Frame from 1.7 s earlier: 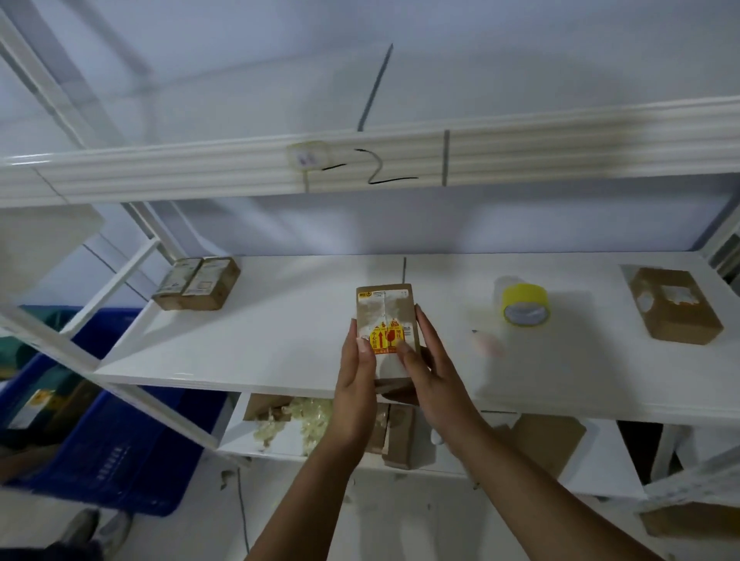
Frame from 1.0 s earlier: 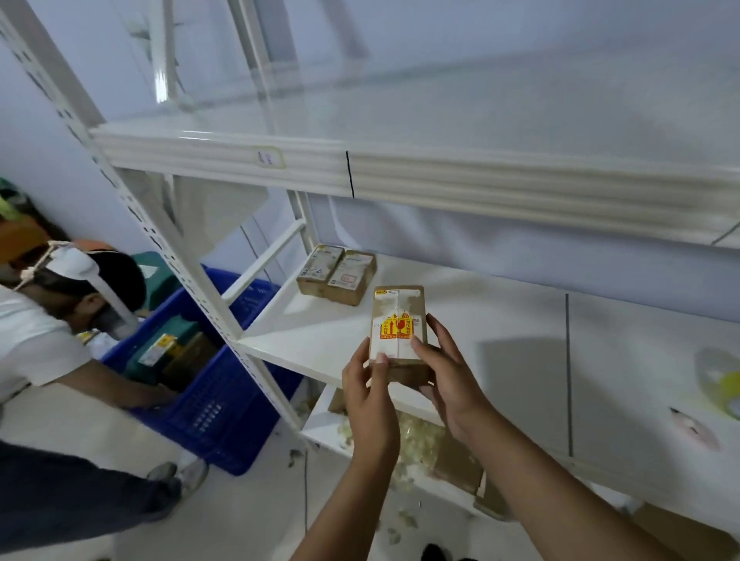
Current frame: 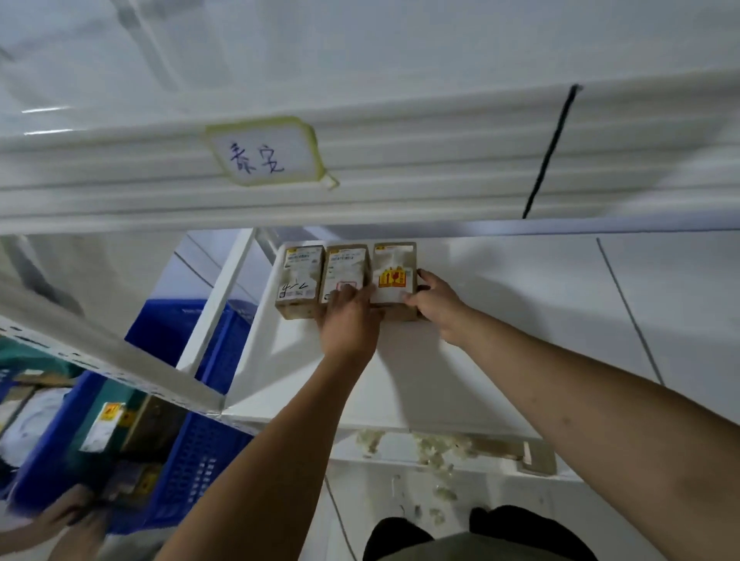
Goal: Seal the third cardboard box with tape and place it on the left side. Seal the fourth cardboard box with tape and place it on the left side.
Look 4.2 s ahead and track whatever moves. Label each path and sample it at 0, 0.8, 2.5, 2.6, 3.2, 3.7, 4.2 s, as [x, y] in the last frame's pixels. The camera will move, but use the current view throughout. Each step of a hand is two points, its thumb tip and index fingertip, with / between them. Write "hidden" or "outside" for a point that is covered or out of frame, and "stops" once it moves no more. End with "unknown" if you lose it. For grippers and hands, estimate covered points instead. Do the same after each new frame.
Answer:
left hand: [378, 311]/[371, 286] [521, 333]/[554, 308] outside outside outside outside outside
right hand: [400, 297]/[409, 275] [557, 323]/[555, 299] outside outside outside outside outside

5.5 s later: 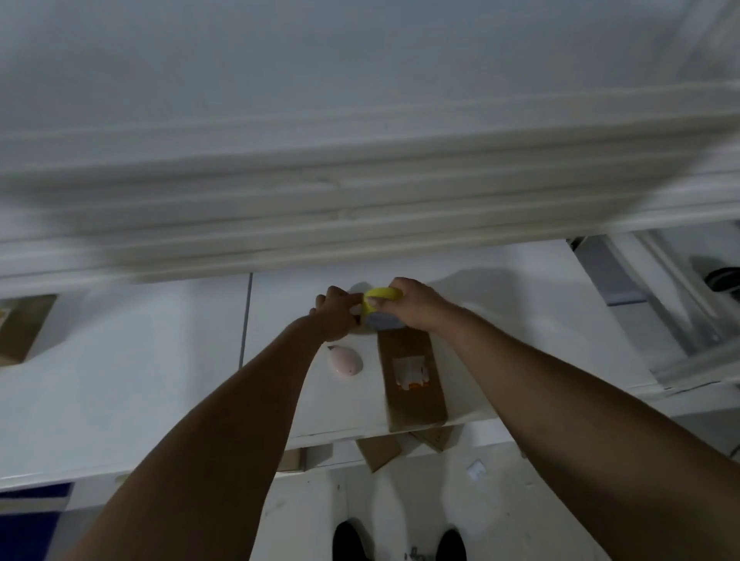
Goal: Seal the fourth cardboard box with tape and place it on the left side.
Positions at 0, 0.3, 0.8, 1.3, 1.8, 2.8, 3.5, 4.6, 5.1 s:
cardboard box with barcode label and torn stickers: [412, 377] [412, 377] [412, 377] [412, 377] [422, 373] [393, 361] [300, 332] [287, 340] [285, 339]
yellow tape roll: [382, 307] [370, 299] [453, 290] [468, 359] [479, 361] [480, 353] [393, 325] [329, 338] [329, 338]
small pink box cutter: [345, 361] [345, 361] [345, 361] [345, 361] [345, 361] [345, 361] [345, 361] [336, 337] [336, 374]
left hand: [355, 321]/[363, 303] [355, 318]/[359, 317] [361, 323]/[370, 314] [372, 354]/[374, 352] [373, 363]/[364, 353] [387, 341]/[391, 349] [291, 309]/[286, 319] [272, 322]/[265, 332] [267, 322]/[254, 330]
right hand: [366, 298]/[384, 303] [362, 290]/[373, 291] [445, 277]/[474, 281] [446, 339]/[478, 350] [454, 344]/[481, 352] [472, 336]/[464, 345] [374, 313]/[391, 298] [332, 337]/[342, 341] [325, 375]/[341, 376]

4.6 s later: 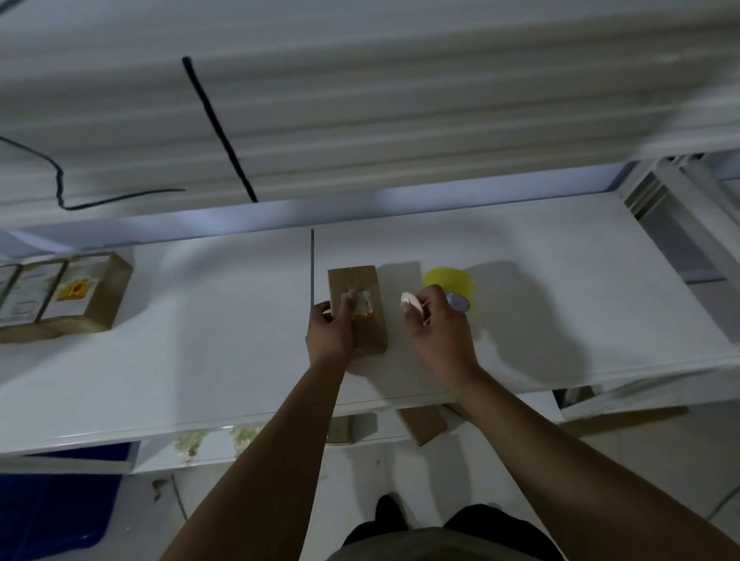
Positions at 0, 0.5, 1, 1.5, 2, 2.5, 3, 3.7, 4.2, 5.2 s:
cardboard box with barcode label and torn stickers: [357, 310] [356, 309] [339, 319] [362, 340] [364, 354] [348, 331] [350, 323] [350, 323] [350, 323] [353, 295]
yellow tape roll: [449, 289] [449, 289] [449, 289] [449, 289] [449, 289] [449, 289] [428, 259] [416, 268] [399, 311] [416, 264]
small pink box cutter: [412, 304] [407, 342] hidden hidden hidden [409, 347] stops
left hand: [346, 291]/[333, 303] [341, 291]/[323, 300] [327, 313]/[337, 307] [340, 314]/[342, 314] [347, 326]/[337, 329] [335, 324]/[328, 323] [413, 285]/[412, 265] [365, 292]/[368, 295] [308, 307]/[311, 309] [325, 277]/[346, 282]
right hand: [409, 304]/[418, 308] [399, 342]/[413, 344] [351, 330]/[365, 287] [384, 324]/[391, 307] [379, 347]/[395, 315] [420, 280]/[433, 265] [416, 255]/[443, 249] [435, 241]/[454, 256] [389, 302]/[407, 302] [438, 246]/[443, 275]

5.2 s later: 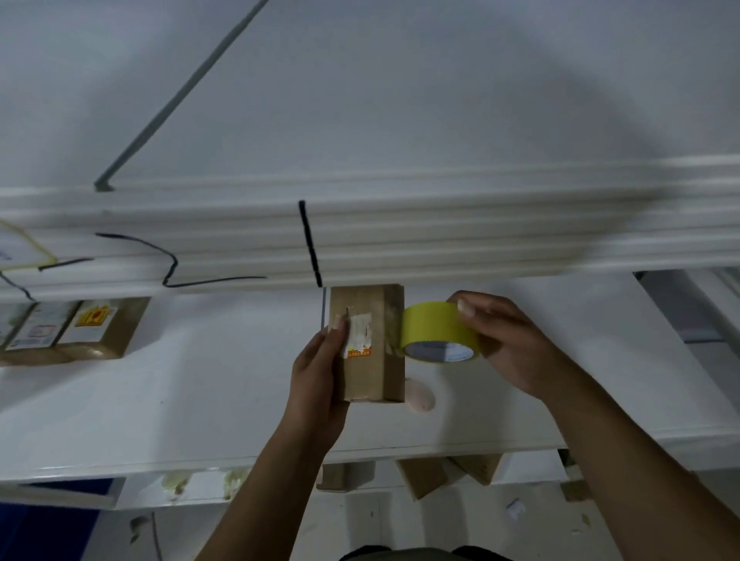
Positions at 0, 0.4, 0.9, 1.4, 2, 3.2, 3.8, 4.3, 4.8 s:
cardboard box with barcode label and torn stickers: [368, 344] [375, 357] [379, 368] [362, 362] [378, 386] [361, 361] [366, 350] stops
yellow tape roll: [439, 332] [442, 359] [431, 359] [465, 358] [434, 381] [427, 345] [447, 342] [460, 340] [460, 340]
small pink box cutter: [419, 396] [419, 396] [419, 396] [419, 396] [419, 396] [419, 396] [419, 396] [419, 396] [424, 356]
left hand: [342, 325]/[360, 329] [345, 346]/[384, 345] [398, 344]/[378, 335] [334, 331]/[350, 338] [385, 350]/[385, 360] [354, 343]/[372, 344] [365, 327]/[341, 335] stops
right hand: [453, 307]/[454, 331] [423, 345]/[445, 356] [404, 349]/[417, 357] [445, 337]/[486, 362] [403, 361]/[432, 383] [453, 338]/[447, 369] [439, 341]/[448, 337] [417, 338]/[437, 339] [417, 355]/[423, 364]

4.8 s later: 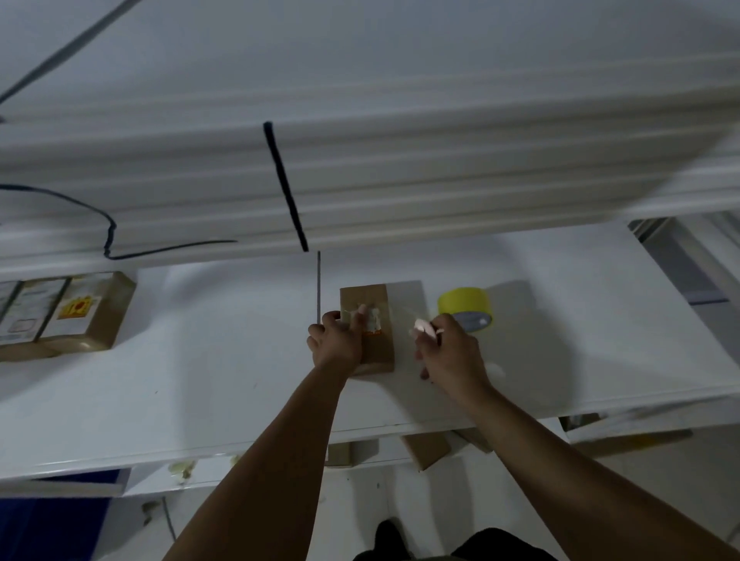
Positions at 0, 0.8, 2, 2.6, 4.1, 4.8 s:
cardboard box with barcode label and torn stickers: [367, 329] [361, 345] [380, 340] [377, 356] [463, 360] [435, 379]
small pink box cutter: [425, 330] [427, 358] hidden hidden hidden hidden
left hand: [361, 305]/[337, 314] [352, 326]/[339, 321] [367, 305]/[361, 303] [365, 324]/[363, 316] [489, 373]/[430, 332] [403, 394]/[428, 374]
right hand: [418, 330]/[425, 338] [424, 353]/[446, 343] [396, 331]/[395, 304] [385, 342]/[397, 325] [508, 354]/[490, 331] [486, 396]/[462, 339]

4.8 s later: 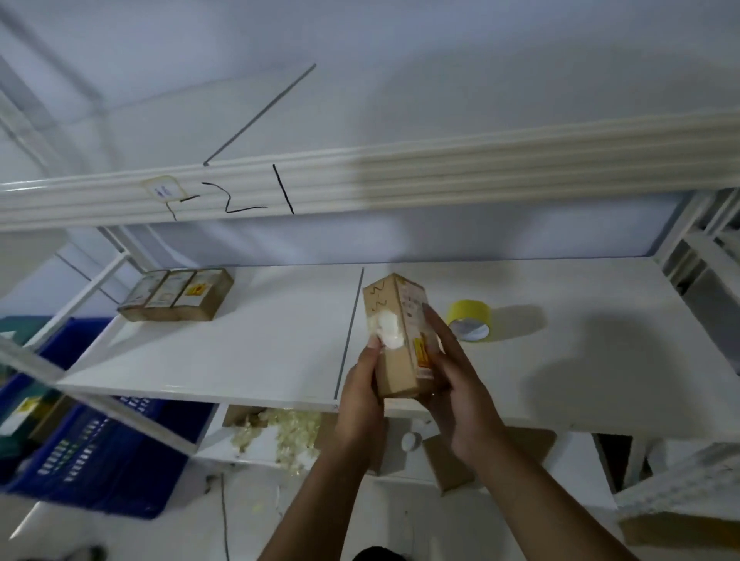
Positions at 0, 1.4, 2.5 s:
cardboard box with barcode label and torn stickers: [401, 335] [203, 300] [224, 289]
left hand: [373, 337]/[400, 335] [176, 307]/[186, 312] [224, 321]/[221, 325]
right hand: [426, 342]/[423, 309] [208, 316]/[210, 304] [229, 299]/[255, 290]

